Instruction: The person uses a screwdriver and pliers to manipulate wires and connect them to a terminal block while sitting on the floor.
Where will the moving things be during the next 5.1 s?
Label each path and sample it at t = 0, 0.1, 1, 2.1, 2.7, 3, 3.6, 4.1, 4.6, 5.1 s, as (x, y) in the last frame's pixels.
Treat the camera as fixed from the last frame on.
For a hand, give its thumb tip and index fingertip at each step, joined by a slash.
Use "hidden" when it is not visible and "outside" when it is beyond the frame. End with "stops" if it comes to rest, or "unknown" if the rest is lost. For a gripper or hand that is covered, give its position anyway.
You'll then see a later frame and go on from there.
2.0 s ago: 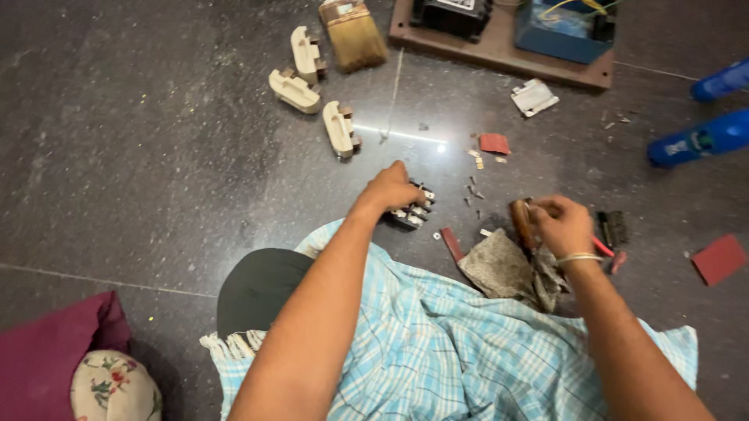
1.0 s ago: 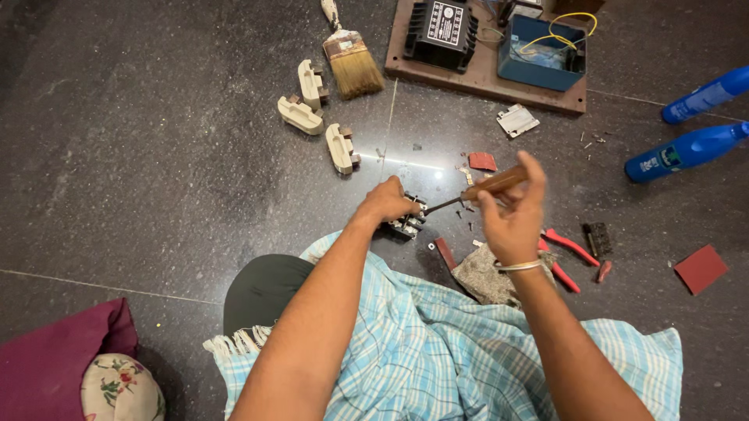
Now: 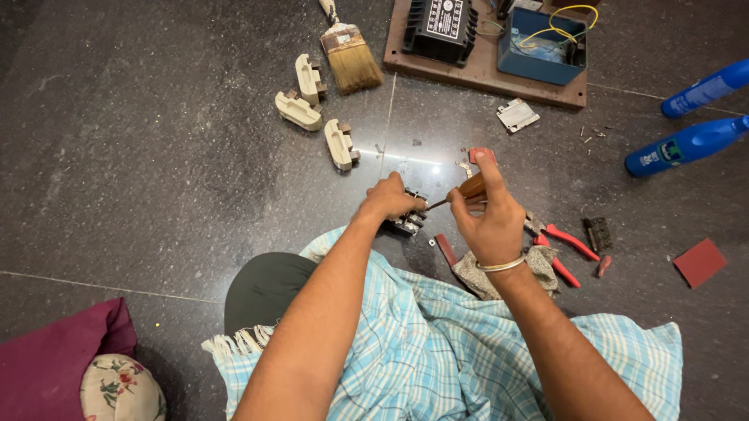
wooden-handled screwdriver: (461, 193) (461, 193) (452, 190) (454, 191) (458, 200) (456, 193) (466, 198) (459, 193) (451, 189) (437, 186)
left hand: (422, 209)/(398, 187) (423, 209)/(398, 186) (423, 208)/(400, 189) (418, 209)/(399, 186) (419, 206)/(401, 187) (417, 203)/(401, 190) (418, 207)/(400, 186) (418, 211)/(398, 183) (419, 225)/(409, 169) (422, 235)/(417, 183)
right hand: (453, 191)/(480, 153) (453, 191)/(480, 152) (461, 185)/(471, 146) (460, 186)/(464, 169) (457, 189)/(474, 178) (455, 178)/(481, 173) (471, 174)/(503, 189) (454, 174)/(488, 176) (451, 157)/(468, 154) (444, 183)/(452, 174)

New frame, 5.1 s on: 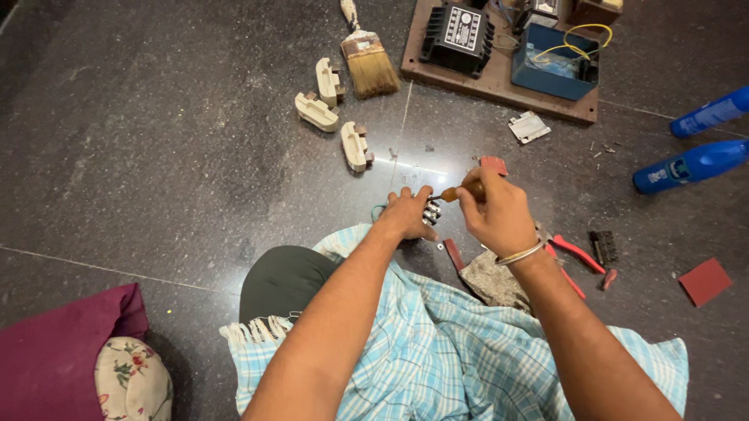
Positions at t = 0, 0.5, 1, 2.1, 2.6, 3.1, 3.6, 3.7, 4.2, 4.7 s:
wooden-handled screwdriver: (453, 194) (471, 199) (469, 197) (464, 201) (453, 203) (459, 197) (467, 197) (467, 193) (468, 188) (461, 182)
left hand: (433, 242)/(430, 191) (435, 230)/(429, 189) (431, 224)/(427, 185) (430, 215)/(424, 189) (430, 215)/(424, 188) (427, 218)/(426, 185) (463, 209)/(467, 180) (472, 212)/(471, 189) (470, 204)/(477, 186) (472, 204)/(469, 189)
right hand: (461, 191)/(468, 183) (484, 187)/(497, 179) (482, 188)/(492, 179) (473, 194)/(479, 182) (460, 195)/(470, 178) (458, 177)/(479, 171) (470, 176)/(503, 175) (469, 175)/(490, 159) (467, 185)/(471, 158) (472, 183)/(475, 161)

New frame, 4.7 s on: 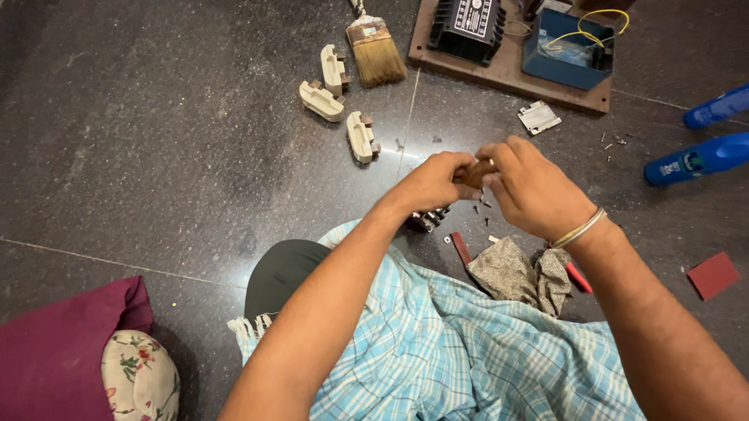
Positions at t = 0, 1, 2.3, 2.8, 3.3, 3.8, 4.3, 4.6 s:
wooden-handled screwdriver: (470, 177) (477, 184) (475, 182) (474, 184) (471, 182) (473, 188) (468, 191) (464, 193)
left hand: (480, 199)/(477, 184) (476, 209)/(485, 189) (484, 206)/(488, 172) (478, 208)/(475, 184) (477, 205)/(487, 183) (422, 235)/(443, 178) (428, 237)/(438, 187) (431, 238)/(440, 187)
right hand: (483, 178)/(487, 156) (479, 177)/(501, 160) (480, 169)/(511, 160) (481, 171)/(515, 177) (477, 168)/(510, 169) (483, 173)/(514, 182) (475, 179)/(498, 173) (464, 184)/(455, 176)

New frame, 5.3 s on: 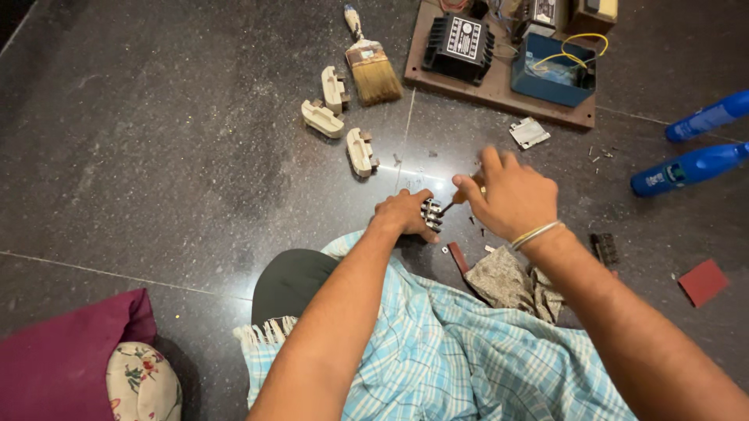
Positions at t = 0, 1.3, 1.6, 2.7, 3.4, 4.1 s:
wooden-handled screwdriver: (461, 195) (448, 198) (447, 199) (563, 325) (560, 278) (556, 220)
black terminal block with metal contacts: (428, 216) (425, 216) (425, 214) (429, 227) (439, 213) (406, 207)
left hand: (434, 245)/(430, 196) (433, 245)/(426, 195) (435, 242)/(422, 192) (432, 253)/(431, 201) (432, 234)/(432, 183) (392, 220)/(412, 190)
right hand: (462, 183)/(488, 170) (453, 200)/(469, 184) (474, 194)/(475, 193) (527, 277)/(538, 282) (467, 251)/(466, 246) (444, 245)/(448, 238)

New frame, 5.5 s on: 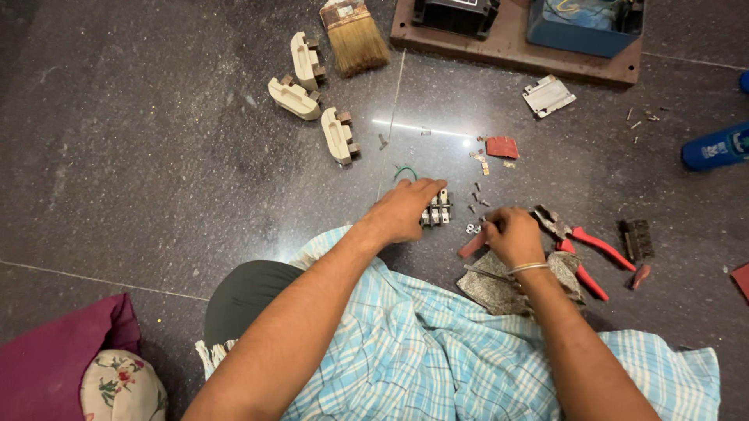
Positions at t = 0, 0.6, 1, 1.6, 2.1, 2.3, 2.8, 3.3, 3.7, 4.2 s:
small metal screw: (483, 220) (470, 214) (475, 196) (472, 207) (477, 204) (478, 203) (483, 204) (478, 204) (478, 206) (466, 219)
left hand: (414, 227)/(445, 182) (465, 212)/(467, 205) (459, 200)/(463, 195) (458, 199)/(464, 194) (465, 204)/(473, 196) (466, 204)/(473, 198) (473, 214)/(479, 183) (473, 210)/(476, 196) (472, 214)/(476, 206) (440, 246)/(449, 180)
right hand: (486, 224)/(492, 219) (470, 219)/(468, 220) (485, 201)/(474, 196) (488, 208)/(485, 200) (488, 209)/(482, 198) (486, 207)/(483, 196) (488, 210)/(508, 198) (483, 212)/(486, 196) (485, 214)/(484, 203) (471, 222)/(466, 215)

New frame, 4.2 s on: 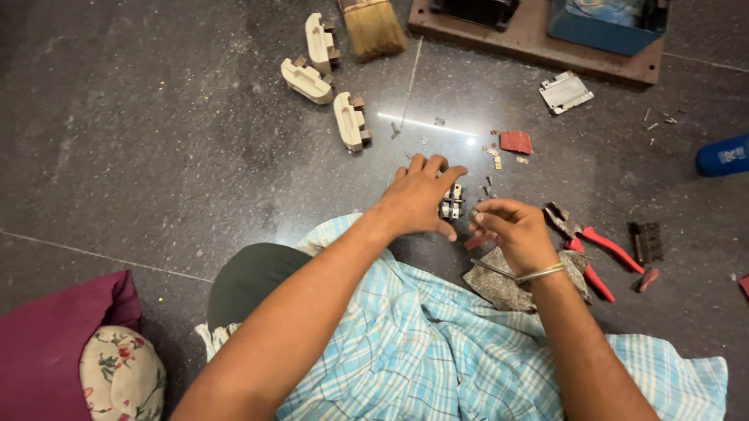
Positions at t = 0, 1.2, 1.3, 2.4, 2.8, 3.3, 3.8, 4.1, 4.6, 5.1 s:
wooden-handled screwdriver: (513, 278) (513, 278) (513, 278) (513, 278) (513, 278) (513, 278) (513, 278) (513, 278) (513, 278) (535, 291)
small metal screw: (475, 214) (475, 205) (475, 199) (466, 213) (466, 212) (457, 208) (462, 204) (462, 203) (495, 194) hidden
left hand: (448, 240)/(462, 173) (471, 211)/(466, 204) (472, 209)/(469, 199) (442, 225)/(443, 186) (441, 225)/(442, 186) (439, 223)/(442, 184) (438, 222)/(443, 176) (437, 221)/(443, 174) (445, 225)/(454, 165) (441, 230)/(464, 190)
right hand: (481, 217)/(476, 210) (479, 212)/(476, 201) (479, 206)/(478, 194) (468, 239)/(470, 218) (463, 239)/(471, 219) (467, 241)/(470, 220) (465, 213)/(478, 194) (467, 208)/(476, 198) (498, 202)/(516, 185) (543, 294)/(544, 278)

